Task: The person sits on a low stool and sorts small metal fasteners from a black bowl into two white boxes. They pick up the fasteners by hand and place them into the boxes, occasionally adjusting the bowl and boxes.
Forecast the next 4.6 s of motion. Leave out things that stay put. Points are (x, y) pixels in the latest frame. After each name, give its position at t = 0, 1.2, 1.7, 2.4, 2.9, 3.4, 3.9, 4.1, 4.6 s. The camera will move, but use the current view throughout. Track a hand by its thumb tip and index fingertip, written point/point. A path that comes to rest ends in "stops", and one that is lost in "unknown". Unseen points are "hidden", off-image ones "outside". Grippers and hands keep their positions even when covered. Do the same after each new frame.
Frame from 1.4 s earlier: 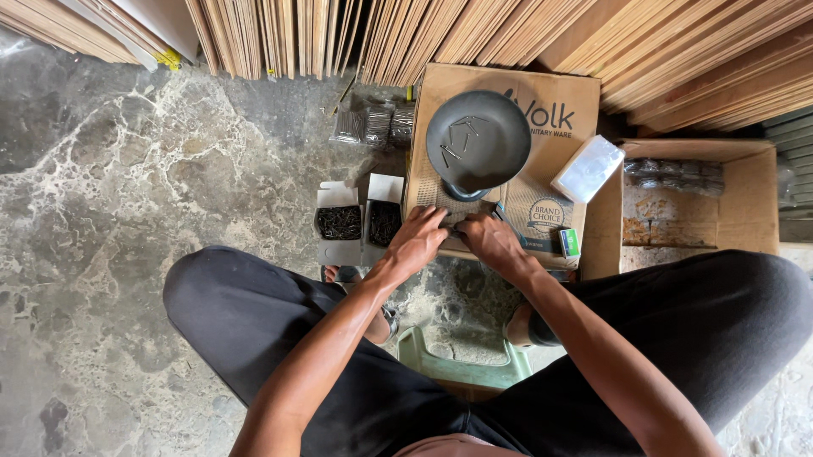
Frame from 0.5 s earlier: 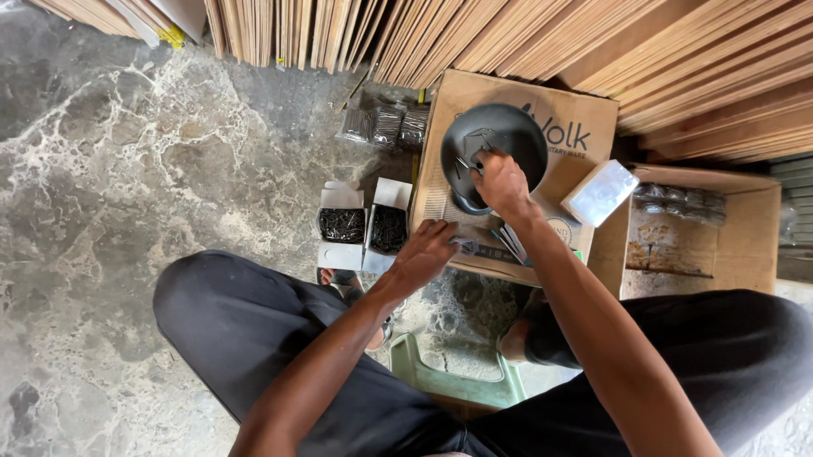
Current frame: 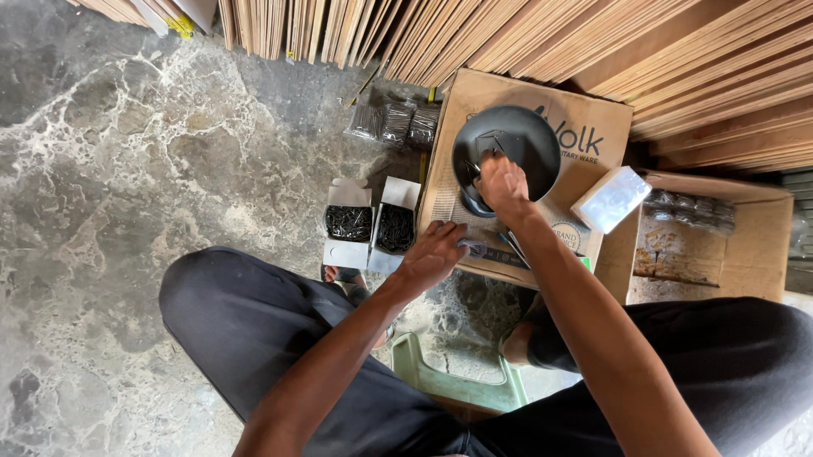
right hand: (480, 183)/(488, 167) (478, 253)/(477, 248) (484, 253)/(482, 255) (494, 216)/(500, 211) (478, 176)/(483, 168) (475, 182)/(487, 172) (472, 182)/(483, 175) (472, 175)/(498, 168) (490, 245)/(494, 234)

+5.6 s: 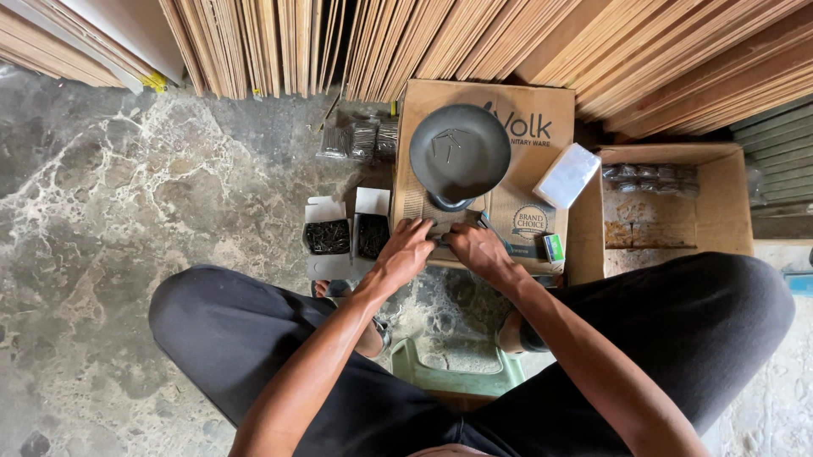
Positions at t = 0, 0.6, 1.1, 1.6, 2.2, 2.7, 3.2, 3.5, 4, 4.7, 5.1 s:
right hand: (451, 243)/(450, 244) (456, 205)/(445, 194) (456, 170)/(456, 158) (441, 162)/(458, 163) (422, 158)/(444, 155) (441, 209)/(452, 201) (448, 244)/(447, 235) (451, 244)/(453, 240) (449, 236)/(446, 232) (456, 149)/(461, 139) (454, 162)/(463, 142)

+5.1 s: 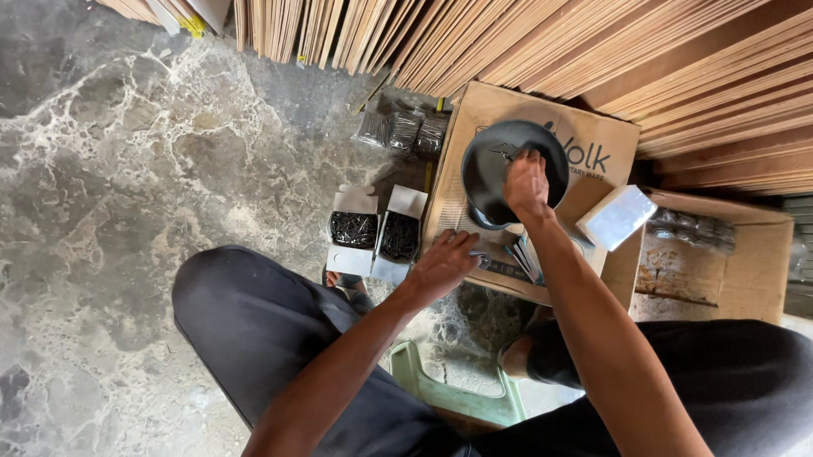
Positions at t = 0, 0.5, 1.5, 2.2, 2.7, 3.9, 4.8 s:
right hand: (506, 179)/(521, 161) (516, 202)/(524, 193) (489, 264)/(486, 259) (478, 170)/(493, 172) (485, 175)/(507, 177) (483, 266)/(483, 261) (522, 175)/(523, 162)

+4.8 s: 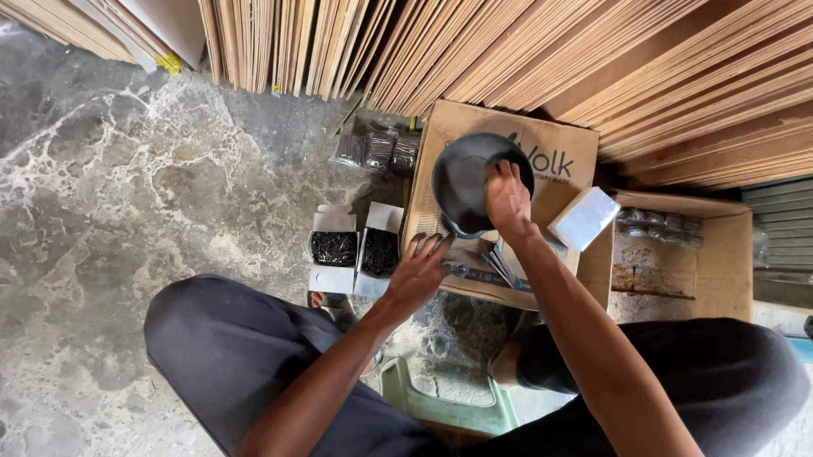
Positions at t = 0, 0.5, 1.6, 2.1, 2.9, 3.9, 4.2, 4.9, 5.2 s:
pinch of small dark nails: hidden hidden hidden hidden hidden (492, 197) (478, 253) hidden hidden
right hand: (489, 184)/(489, 173) (485, 168)/(493, 159) (462, 274)/(462, 263) (466, 276)/(463, 264) (476, 181)/(474, 166) (487, 204)/(491, 193) (475, 255)/(478, 253) (465, 274)/(475, 263) (468, 268)/(487, 249)

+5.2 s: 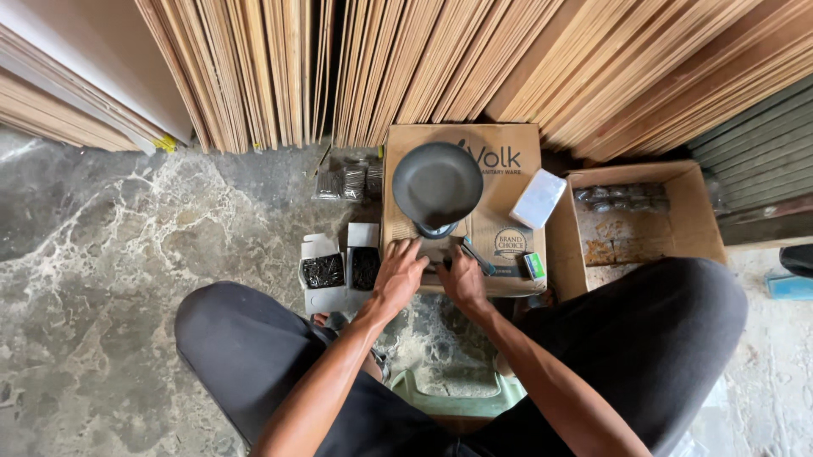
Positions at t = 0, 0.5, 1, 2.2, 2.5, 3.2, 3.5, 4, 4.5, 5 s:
left hand: (423, 269)/(423, 265) (439, 263)/(427, 259) (423, 256)/(424, 269) (425, 274)/(427, 278) (428, 270)/(427, 275) (429, 249)/(422, 251) (430, 259)/(424, 259) (424, 258)/(419, 256) stops
right hand: (437, 263)/(452, 243) (443, 264)/(460, 251) (450, 266)/(453, 263) (448, 274)/(451, 279) (447, 271)/(451, 269) (446, 260)/(446, 253) (447, 264)/(448, 253) (438, 270)/(439, 250) stops

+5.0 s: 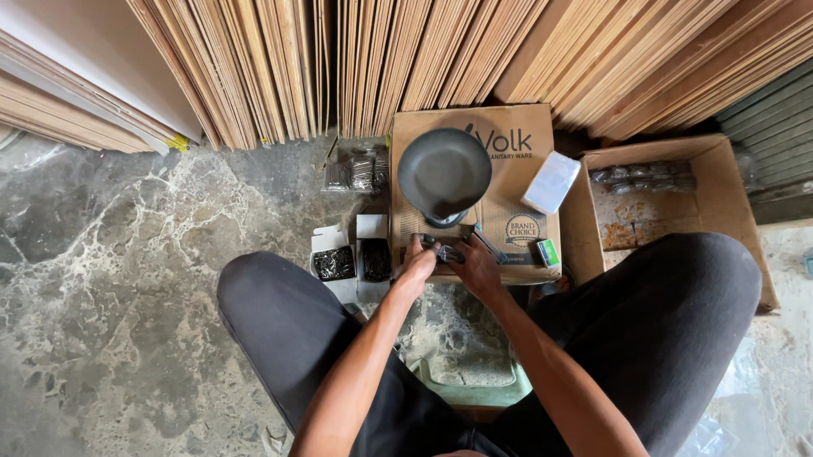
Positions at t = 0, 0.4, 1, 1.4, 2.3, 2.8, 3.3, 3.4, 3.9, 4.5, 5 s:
left hand: (434, 241)/(429, 241) (435, 244)/(432, 241) (449, 247)/(449, 239) (443, 244)/(444, 234) (444, 255)/(445, 246) (441, 252)/(433, 246) (444, 255)/(435, 247) (446, 256)/(435, 248) (442, 249)/(443, 244) stops

